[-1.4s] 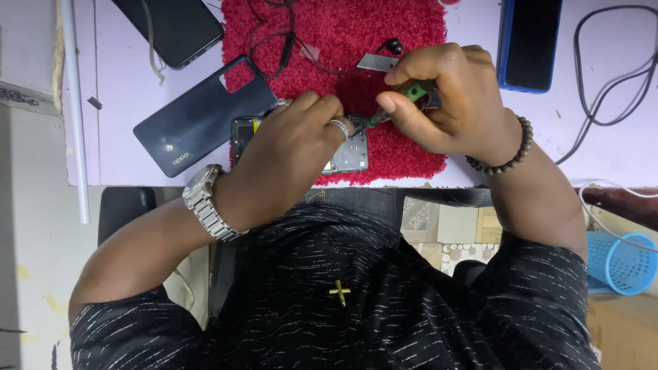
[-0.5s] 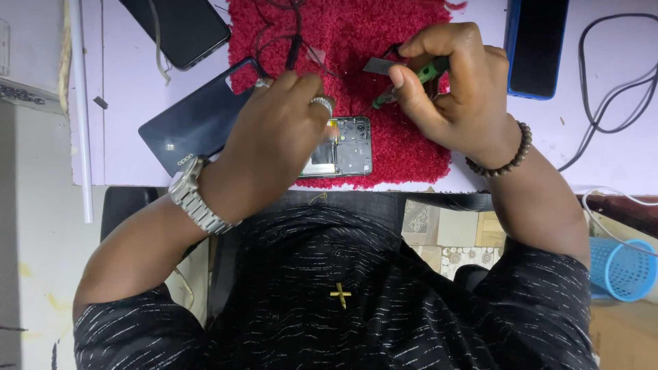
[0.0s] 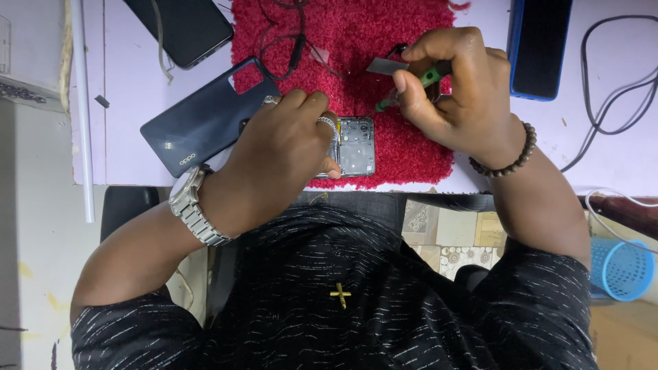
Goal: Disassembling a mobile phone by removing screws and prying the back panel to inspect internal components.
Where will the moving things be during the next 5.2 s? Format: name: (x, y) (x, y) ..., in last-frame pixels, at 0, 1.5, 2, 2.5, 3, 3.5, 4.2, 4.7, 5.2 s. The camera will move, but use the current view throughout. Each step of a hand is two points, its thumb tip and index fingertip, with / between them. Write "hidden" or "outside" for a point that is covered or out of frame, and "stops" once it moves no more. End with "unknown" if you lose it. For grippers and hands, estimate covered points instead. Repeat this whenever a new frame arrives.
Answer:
green and black screwdriver: (419, 81) (410, 96) (415, 89) (414, 82) (420, 79) (390, 102) (372, 102) (360, 101) (390, 78)
left hand: (340, 174)/(307, 161) (339, 173)/(306, 162) (340, 174)/(307, 160) (299, 128)/(303, 158) (302, 130)/(306, 155) (338, 154)/(311, 157) (341, 176)/(311, 167) stops
right hand: (399, 74)/(417, 54) (382, 121)/(404, 86) (389, 108)/(411, 66) (409, 94)/(419, 51) (408, 70)/(420, 48) (365, 110)/(362, 102) (368, 130)/(367, 127) (364, 128)/(366, 122) (382, 100)/(371, 98)

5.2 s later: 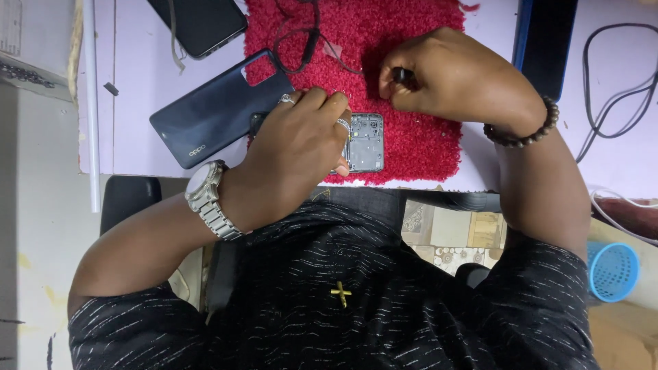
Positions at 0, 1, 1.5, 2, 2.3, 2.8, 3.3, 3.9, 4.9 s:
green and black screwdriver: (404, 76) (446, 65) (409, 80) (396, 81) (401, 82) (409, 89) (406, 80) (402, 79) (435, 60)
left hand: (349, 171)/(320, 161) (356, 165)/(328, 163) (355, 149)/(320, 158) (360, 156)/(325, 150) (360, 159)/(317, 161) (361, 152)/(319, 160) (364, 164)/(314, 158) (361, 175)/(317, 152) (348, 178)/(318, 144)
right hand: (396, 98)/(384, 95) (471, 56)/(467, 33) (429, 67)/(423, 54) (409, 62)/(403, 53) (410, 67)/(393, 38) (382, 91)/(379, 71) (379, 94)/(387, 58) (398, 80)/(400, 51) (465, 35)/(448, 20)

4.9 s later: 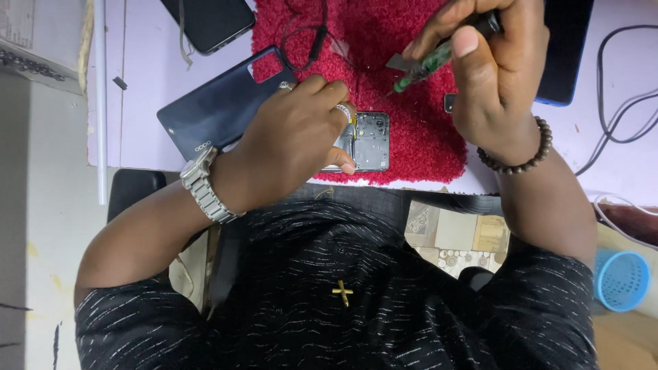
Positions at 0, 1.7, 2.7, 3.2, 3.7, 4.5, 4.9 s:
opened smartphone: (323, 141) (336, 108) (327, 128) (324, 138) (322, 138) stops
green and black screwdriver: (437, 58) (494, 24) (495, 63) (495, 78) (442, 49) (409, 62) (422, 92)
left hand: (350, 176)/(320, 142) (347, 115)/(326, 69) (372, 204)/(357, 135) (374, 187)/(360, 120) (374, 187)/(358, 122) (375, 183)/(351, 121) (372, 184)/(346, 122)
right hand: (468, 32)/(451, 17) outside/(502, 1) (373, 78)/(384, 83) (491, 3)/(475, 34) (445, 11)/(422, 42) (397, 61)/(399, 26) (415, 94)/(401, 66)

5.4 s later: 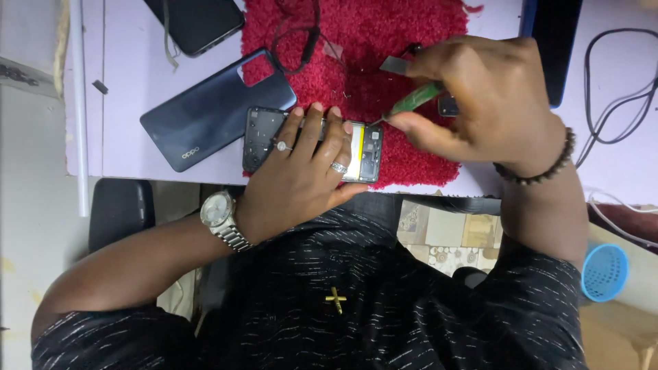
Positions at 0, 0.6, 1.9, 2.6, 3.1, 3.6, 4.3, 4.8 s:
green and black screwdriver: (419, 97) (421, 93) (481, 66) (388, 121) (403, 98) (421, 71) (438, 86) (422, 79)
left hand: (370, 190)/(340, 130) (368, 190)/(346, 124) (356, 183)/(332, 148) (340, 170)/(328, 152) (340, 185)/(338, 132) (336, 181)/(339, 127) (335, 194)/(319, 148) (331, 194)/(317, 147)
right hand: (404, 112)/(415, 69) (402, 106)/(409, 69) (470, 79)/(452, 83) (385, 123)/(388, 135) (379, 133)/(379, 131) (380, 85)/(387, 74) (423, 84)/(452, 64) (418, 68)/(434, 58)

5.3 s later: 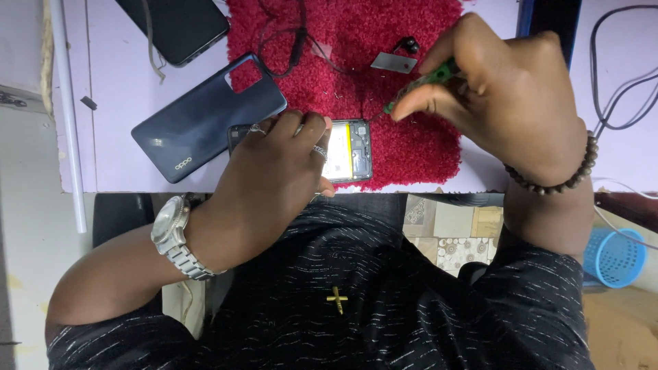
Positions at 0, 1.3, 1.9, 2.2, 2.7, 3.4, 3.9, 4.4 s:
green and black screwdriver: (430, 80) (415, 97) (420, 102) (417, 90) (426, 87) hidden hidden hidden
left hand: (330, 193)/(313, 149) (331, 189)/(311, 148) (330, 192)/(309, 153) (331, 191)/(309, 157) (331, 190)/(311, 151) (329, 192)/(313, 148) (333, 193)/(305, 163) (334, 191)/(303, 165)
right hand: (391, 115)/(436, 73) (396, 121)/(405, 82) (389, 119)/(400, 92) (381, 108)/(403, 84) (419, 88)/(410, 86) (375, 123)/(372, 124) (380, 119)/(383, 129) (383, 113)/(390, 131)

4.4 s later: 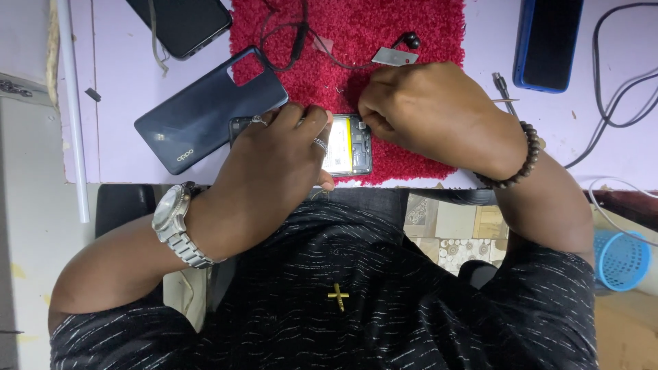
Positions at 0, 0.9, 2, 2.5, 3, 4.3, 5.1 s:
green and black screwdriver: hidden hidden (425, 76) (408, 80) (411, 95) (408, 84) (405, 91)
left hand: (335, 184)/(304, 157) (332, 184)/(309, 149) (330, 183)/(309, 151) (332, 186)/(309, 148) (330, 183)/(322, 127) (333, 186)/(316, 139) (332, 186)/(316, 131)
right hand: (384, 107)/(392, 124) (384, 116)/(389, 128) (443, 42)/(420, 45) (414, 45)/(408, 50) (387, 121)/(407, 80) (379, 88)/(378, 86) (412, 63)/(401, 64)

